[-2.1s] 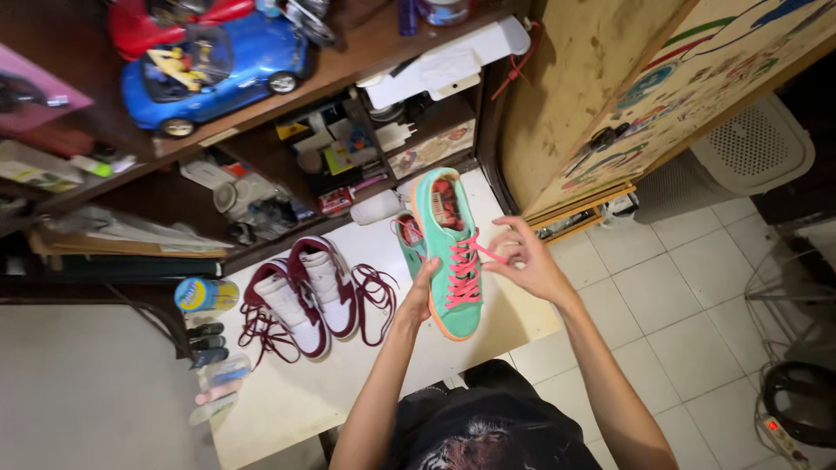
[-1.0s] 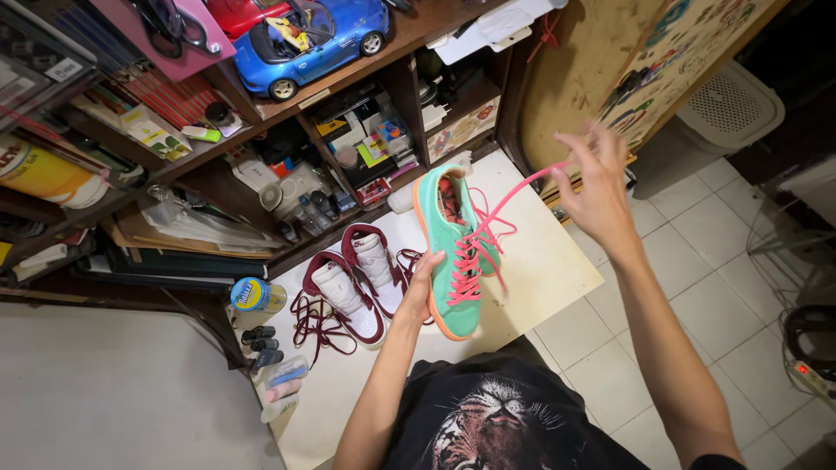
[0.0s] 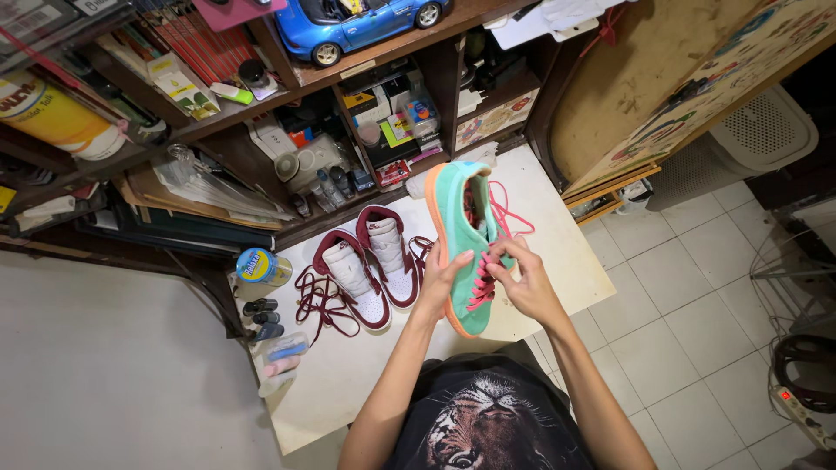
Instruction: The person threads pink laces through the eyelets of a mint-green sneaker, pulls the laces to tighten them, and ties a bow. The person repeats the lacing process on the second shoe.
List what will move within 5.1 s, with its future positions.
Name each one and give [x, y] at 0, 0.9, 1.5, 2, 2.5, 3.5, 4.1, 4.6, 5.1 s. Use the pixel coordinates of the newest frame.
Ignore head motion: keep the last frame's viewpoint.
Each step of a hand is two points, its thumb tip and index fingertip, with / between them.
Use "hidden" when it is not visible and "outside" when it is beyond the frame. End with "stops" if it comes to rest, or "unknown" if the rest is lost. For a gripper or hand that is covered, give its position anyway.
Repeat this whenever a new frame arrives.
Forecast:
mint-green sneaker with orange sole: [461, 247] [514, 240] [605, 222] [604, 219] [592, 215] [521, 225] [487, 244] [470, 233] [441, 225]
pink shoelace: [483, 278] [543, 272] [634, 261] [650, 248] [650, 243] [558, 255] [500, 277] [490, 274] [463, 266]
left hand: [470, 252]/[466, 233] [534, 248]/[522, 228] [623, 241]/[596, 208] [622, 223]/[598, 204] [611, 219]/[586, 203] [511, 227]/[519, 215] [478, 253]/[488, 229] [478, 258]/[469, 221] [450, 250]/[442, 217]
right hand: [489, 267]/[495, 264] [558, 292]/[557, 288] [639, 289]/[634, 277] [667, 303]/[666, 286] [655, 263]/[655, 260] [572, 247]/[580, 234] [568, 265]/[559, 269] [517, 249]/[521, 252] [481, 243]/[483, 244]

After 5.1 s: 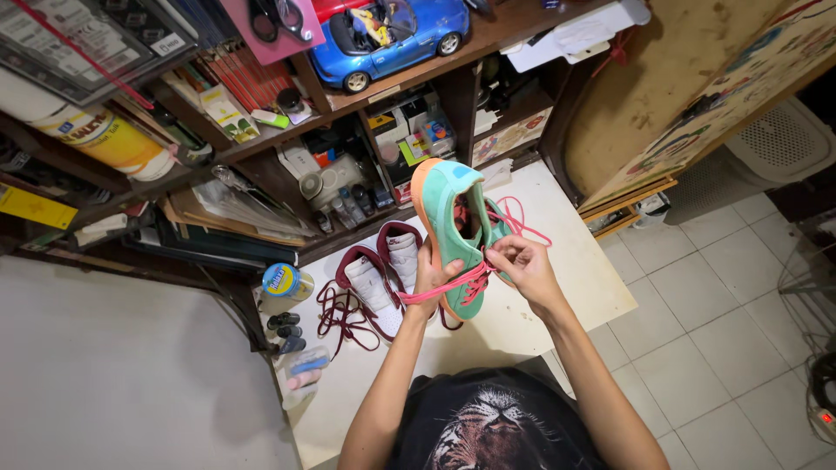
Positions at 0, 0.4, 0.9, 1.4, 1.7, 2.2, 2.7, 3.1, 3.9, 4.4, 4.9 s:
mint-green sneaker with orange sole: [452, 238] [449, 247] [453, 244] [460, 244] [470, 239] [473, 241] [459, 241] [472, 244] [468, 248] stops
pink shoelace: [474, 277] [473, 275] [477, 280] [489, 271] [496, 263] [496, 263] [480, 259] [491, 271] stops
left hand: [461, 261]/[452, 230] [449, 262]/[444, 235] [461, 267]/[450, 234] [465, 256]/[459, 230] [473, 249]/[465, 223] [476, 244]/[472, 227] [458, 237]/[458, 224] [476, 243]/[475, 233] [472, 250]/[471, 234] [482, 251]/[475, 241] [483, 252]/[468, 236]
right hand: [491, 254]/[493, 255] [498, 251]/[499, 254] [500, 251]/[500, 249] [519, 243]/[518, 229] [547, 224]/[547, 226] [520, 230]/[519, 227] [555, 237]/[557, 216] [494, 269]/[499, 261] [499, 259]/[497, 245] [493, 259]/[496, 251] [496, 269]/[500, 266]

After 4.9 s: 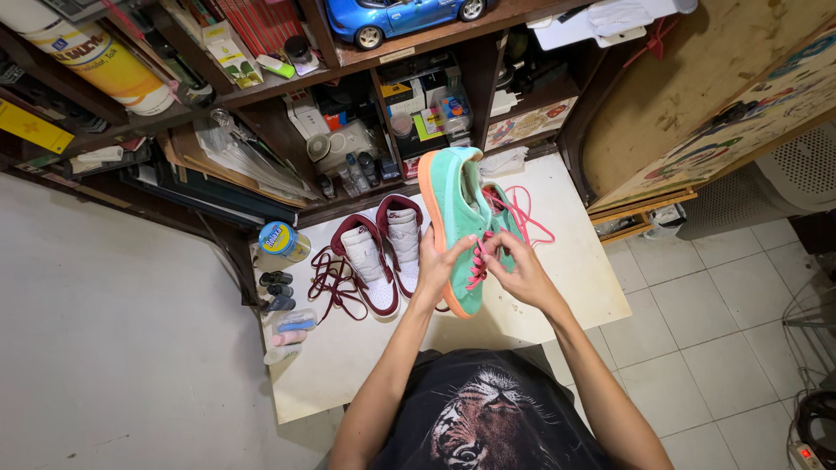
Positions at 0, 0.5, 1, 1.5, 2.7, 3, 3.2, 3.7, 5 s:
right hand: [484, 257]/[488, 255] [488, 267]/[492, 268] [478, 257]/[482, 261] [500, 274]/[504, 264] [496, 239]/[503, 231] [516, 295]/[502, 287] [512, 264]/[512, 260] [508, 239]/[513, 241] [511, 243]/[512, 231]

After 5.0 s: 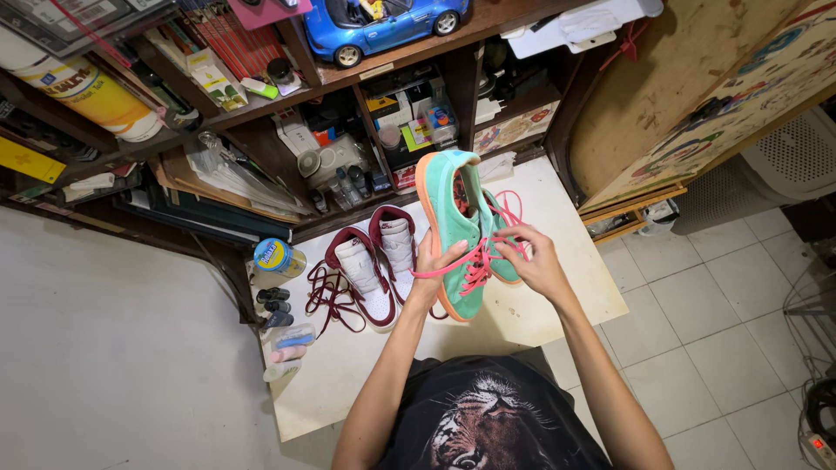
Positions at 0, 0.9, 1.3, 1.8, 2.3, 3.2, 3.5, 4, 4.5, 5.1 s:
mint-green sneaker with orange sole: [453, 235] [445, 234] [433, 235] [441, 237] [447, 240] [454, 240] [453, 246] [447, 243] [444, 247] [434, 246]
pink shoelace: [477, 265] [468, 263] [456, 264] [468, 271] [472, 277] [484, 276] [480, 283] [480, 274] [469, 276] [461, 278]
left hand: [465, 244]/[457, 225] [451, 241]/[446, 223] [432, 236]/[434, 218] [450, 241]/[444, 221] [455, 249]/[452, 227] [472, 255]/[456, 231] [466, 260]/[455, 238] [461, 255]/[449, 234] [443, 255]/[442, 237] [437, 257]/[433, 230]
right hand: [499, 249]/[499, 237] [536, 234]/[535, 228] [561, 240]/[575, 223] [481, 270]/[484, 275] [483, 255]/[484, 254] [494, 249]/[504, 247] [490, 264]/[491, 261] [495, 251]/[498, 248] [498, 284]/[499, 276] [525, 249]/[520, 242]

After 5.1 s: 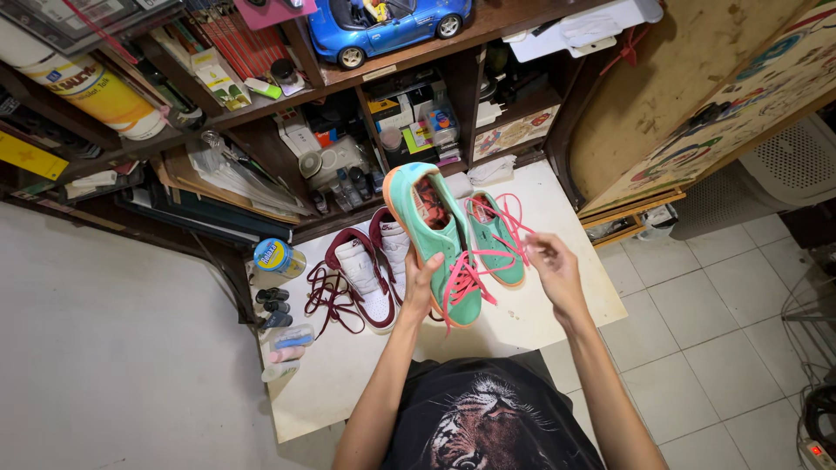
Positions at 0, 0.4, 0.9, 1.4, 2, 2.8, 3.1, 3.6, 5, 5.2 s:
mint-green sneaker with orange sole: [436, 244] [436, 243] [442, 245] [406, 240] [435, 237] [439, 236] [438, 233] [432, 229] [516, 230] [540, 229]
pink shoelace: [462, 277] [461, 278] [465, 276] [434, 267] [463, 274] [467, 274] [467, 271] [465, 263] [538, 276] [565, 275]
left hand: [439, 255]/[436, 229] [435, 254]/[435, 231] [443, 255]/[440, 230] [399, 244]/[402, 227] [445, 247]/[435, 224] [459, 244]/[442, 227] [457, 243]/[439, 223] [450, 236]/[433, 222] [538, 245]/[516, 219] [559, 242]/[537, 218]
right hand: [527, 249]/[522, 242] [513, 251]/[507, 248] [489, 260]/[490, 249] [588, 245]/[588, 243] [455, 266]/[460, 258] [467, 268]/[476, 267] [468, 266]/[470, 266] [472, 287]/[473, 288] [538, 271]/[538, 278] [573, 290]/[575, 304]

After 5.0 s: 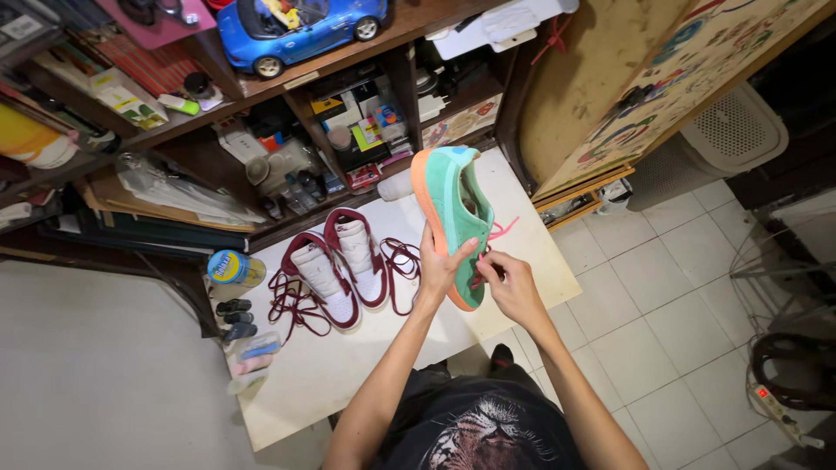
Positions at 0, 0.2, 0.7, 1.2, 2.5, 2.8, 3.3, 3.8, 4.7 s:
mint-green sneaker with orange sole: [453, 226] [478, 222] [514, 219] [519, 215] [448, 229] [416, 222] [411, 220] [433, 218] [426, 226]
pink shoelace: [481, 269] [506, 265] [554, 259] [565, 247] [491, 259] [460, 251] [455, 255] [473, 255] [470, 252]
left hand: [475, 239]/[454, 214] [496, 234]/[475, 211] [534, 227]/[504, 205] [543, 218]/[511, 201] [464, 243]/[439, 216] [427, 235]/[405, 207] [420, 238]/[407, 208] [444, 236]/[427, 206] [424, 238]/[412, 213]
right hand: [480, 263]/[481, 270] [515, 279]/[518, 293] [574, 323]/[586, 327] [566, 255]/[567, 274] [503, 238]/[508, 237] [484, 263]/[483, 262] [513, 268]/[505, 261] [489, 234]/[488, 228] [506, 213]/[508, 217]

